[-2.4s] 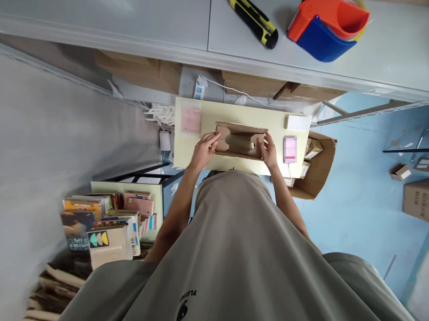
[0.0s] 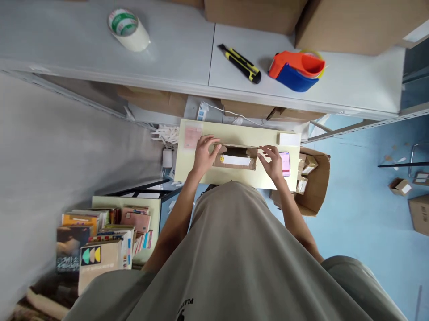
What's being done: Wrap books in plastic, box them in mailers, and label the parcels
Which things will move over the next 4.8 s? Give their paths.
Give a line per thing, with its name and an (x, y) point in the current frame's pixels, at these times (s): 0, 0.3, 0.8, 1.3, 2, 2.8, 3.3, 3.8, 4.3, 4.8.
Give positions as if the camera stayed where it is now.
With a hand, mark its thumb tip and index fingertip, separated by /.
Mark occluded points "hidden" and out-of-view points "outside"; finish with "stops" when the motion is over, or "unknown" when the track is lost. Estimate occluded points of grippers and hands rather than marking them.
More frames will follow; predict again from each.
small cardboard mailer box: (236, 157) (236, 157) (236, 157) (236, 157) (236, 157) (236, 157) (236, 157) (217, 153) (225, 156) (233, 159)
orange and blue tape dispenser: (297, 70) (297, 70) (289, 91) (244, 148) (215, 165) (221, 155) (226, 153) (223, 157) (226, 161) (246, 162)
left hand: (219, 144)/(220, 141) (250, 102)/(253, 92) (264, 124)/(266, 116) (235, 168)/(234, 166) (203, 154)/(207, 159) (209, 148)/(211, 156) (220, 152)/(220, 155) (228, 169)/(221, 147) (236, 169)/(236, 153) (232, 165)/(235, 157)
right hand: (258, 153)/(257, 147) (287, 98)/(290, 86) (280, 104)/(286, 100) (236, 159)/(240, 153) (210, 177)/(229, 171) (209, 158)/(237, 163) (213, 155)/(238, 156) (213, 159)/(235, 161) (214, 166)/(235, 163) (232, 165)/(254, 163)

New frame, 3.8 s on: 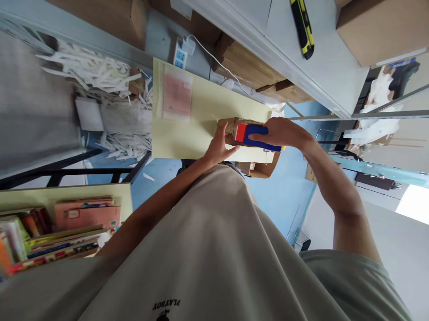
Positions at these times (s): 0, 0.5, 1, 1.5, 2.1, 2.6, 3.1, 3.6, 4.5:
small cardboard mailer box: (238, 129) (247, 134) (250, 137) (251, 136) (266, 136) stops
orange and blue tape dispenser: (257, 136) (259, 141) (267, 142) (261, 137) (259, 136) (284, 136) (277, 138) (273, 137) (262, 140)
left hand: (242, 147)/(231, 121) (251, 147)/(251, 130) (238, 142)/(242, 133) (236, 138)/(233, 130) (227, 130)/(227, 131) (225, 129)/(223, 133) (217, 131)/(216, 134) (214, 132)/(212, 132) (222, 128)/(217, 127)
right hand: (245, 138)/(266, 142) (246, 146)/(264, 143) (254, 144)/(271, 143) (254, 142)/(265, 135) (257, 140)/(260, 134) (284, 139)/(290, 140) (278, 140)/(283, 140) (275, 138)/(278, 140) (265, 143)/(267, 143)

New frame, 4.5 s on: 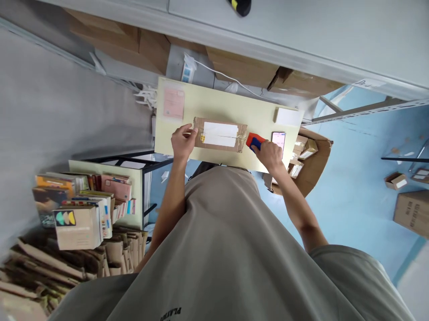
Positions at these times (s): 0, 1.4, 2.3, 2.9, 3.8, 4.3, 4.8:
small cardboard mailer box: (220, 135) (222, 134) (223, 130) (223, 112) (233, 120) stops
orange and blue tape dispenser: (258, 144) (314, 10) stops
pink book in plastic wrap: (174, 103) (174, 103) (174, 103) (174, 103) (173, 103) (179, 105) (156, 106)
left hand: (195, 126)/(193, 126) (205, 134)/(199, 128) (197, 146)/(201, 146) (194, 115)/(193, 108) (168, 108)/(167, 108) (172, 117)/(174, 114) (138, 91)/(163, 103)
right hand: (254, 146)/(262, 147) (235, 139)/(244, 135) (240, 148)/(238, 150) (244, 133)/(250, 125) (164, 118)/(169, 114) (182, 112)/(186, 111) (159, 119)/(168, 117)

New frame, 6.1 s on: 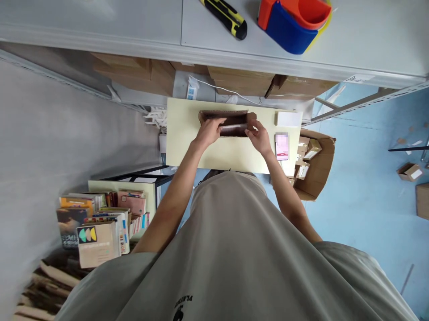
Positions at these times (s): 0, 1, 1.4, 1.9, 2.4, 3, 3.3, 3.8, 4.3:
small cardboard mailer box: (228, 124) (231, 140) (230, 147) (229, 143) (230, 145) (233, 142) stops
left hand: (220, 128)/(228, 121) (209, 142)/(210, 136) (217, 151)/(220, 147) (216, 146)/(208, 131) (214, 147)/(214, 139) (217, 140)/(217, 136) (216, 138)/(216, 136) (221, 118)/(223, 113) (267, 57)/(267, 42)
right hand: (244, 129)/(246, 120) (256, 142)/(253, 141) (244, 147)/(249, 148) (248, 144)/(251, 143) (242, 147)/(245, 146) (249, 142)/(249, 139) (249, 140)/(249, 140) (259, 120)/(258, 115) outside/(289, 24)

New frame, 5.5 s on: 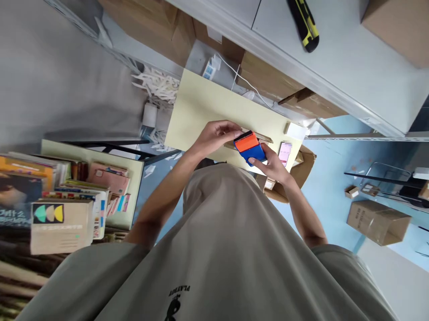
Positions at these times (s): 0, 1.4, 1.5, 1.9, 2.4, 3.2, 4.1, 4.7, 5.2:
small cardboard mailer box: (258, 138) (258, 138) (258, 138) (258, 138) (243, 138) (251, 144) (254, 145) stops
orange and blue tape dispenser: (250, 149) (245, 143) (245, 143) (244, 143) (242, 144) (261, 153) (262, 150) (292, 162) (284, 161)
left hand: (244, 132)/(239, 132) (229, 131)/(226, 136) (230, 131)/(227, 137) (229, 134)/(229, 130) (240, 154)/(238, 128) (236, 152)/(239, 140) (233, 134)/(232, 136) (238, 134)/(235, 136) (230, 132)/(230, 135)
right hand: (248, 160)/(250, 152) (233, 142)/(252, 151) (234, 142)/(252, 150) (235, 143)/(251, 150) (233, 145)/(250, 149) (250, 151)/(266, 153) (255, 151)/(262, 148) (287, 163)/(297, 168) (281, 163)/(286, 165)

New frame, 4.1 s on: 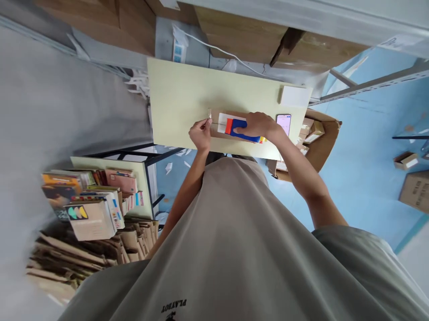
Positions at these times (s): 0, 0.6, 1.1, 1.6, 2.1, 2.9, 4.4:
orange and blue tape dispenser: (244, 130) (286, 137) (279, 138) (271, 137) (266, 136) outside hidden
left hand: (210, 118)/(211, 121) (215, 116)/(214, 120) (207, 117)/(210, 120) (202, 116)/(204, 120) (203, 118)/(205, 119) outside (211, 121)/(209, 121)
right hand: (231, 133)/(244, 128) (276, 140)/(292, 145) (271, 142)/(282, 143) (268, 139)/(274, 138) (265, 137)/(271, 137) outside unknown

